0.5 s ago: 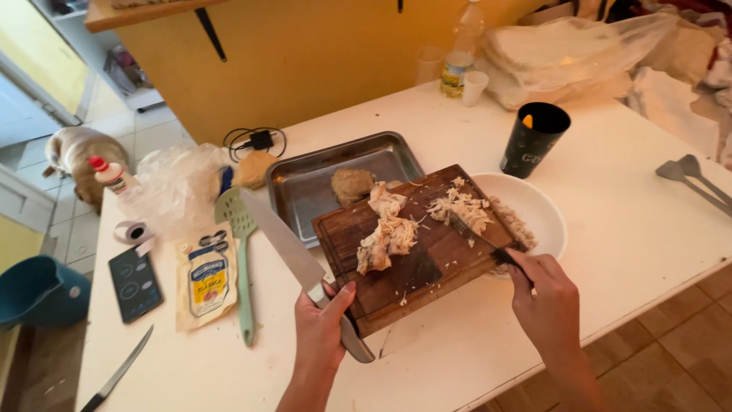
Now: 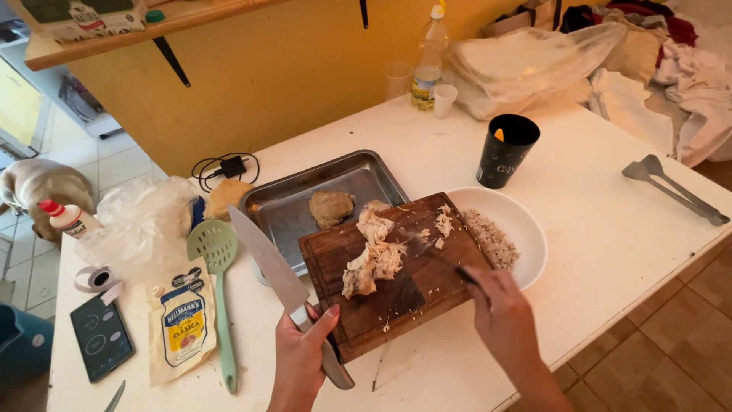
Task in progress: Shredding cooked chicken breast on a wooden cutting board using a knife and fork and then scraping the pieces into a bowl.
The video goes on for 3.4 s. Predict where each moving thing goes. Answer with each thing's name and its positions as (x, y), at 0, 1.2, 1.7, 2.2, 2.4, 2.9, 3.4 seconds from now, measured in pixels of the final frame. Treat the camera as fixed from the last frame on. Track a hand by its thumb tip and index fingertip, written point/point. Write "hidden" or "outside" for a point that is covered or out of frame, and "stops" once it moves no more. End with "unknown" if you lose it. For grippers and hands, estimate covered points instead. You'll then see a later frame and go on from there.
wooden cutting board: (396, 275) (382, 280) (378, 277) (373, 276) (372, 282) (378, 282) (382, 288)
large chef's knife: (288, 293) (272, 300) (267, 301) (259, 298) (259, 299) stops
black-handled fork: (448, 263) (451, 312) (505, 274) (481, 274) (493, 258) (487, 254) (483, 243)
cooked chicken breast chunk: (374, 255) (358, 263) (353, 259) (348, 257) (350, 262) (355, 261) (360, 264)
pile of shredded chicken: (480, 232) (478, 247) stops
left hand: (336, 305)/(311, 322) (322, 312)/(296, 331) (317, 312)/(291, 330) (311, 311)/(285, 328) (312, 312)/(286, 331) (315, 314)/(288, 329) (317, 316)/(290, 331)
right hand: (474, 290)/(468, 267) (467, 335)/(465, 310) (517, 303)/(518, 284) (498, 296)/(500, 274) (503, 283)/(501, 262) (501, 280)/(497, 259) (492, 265)/(492, 246)

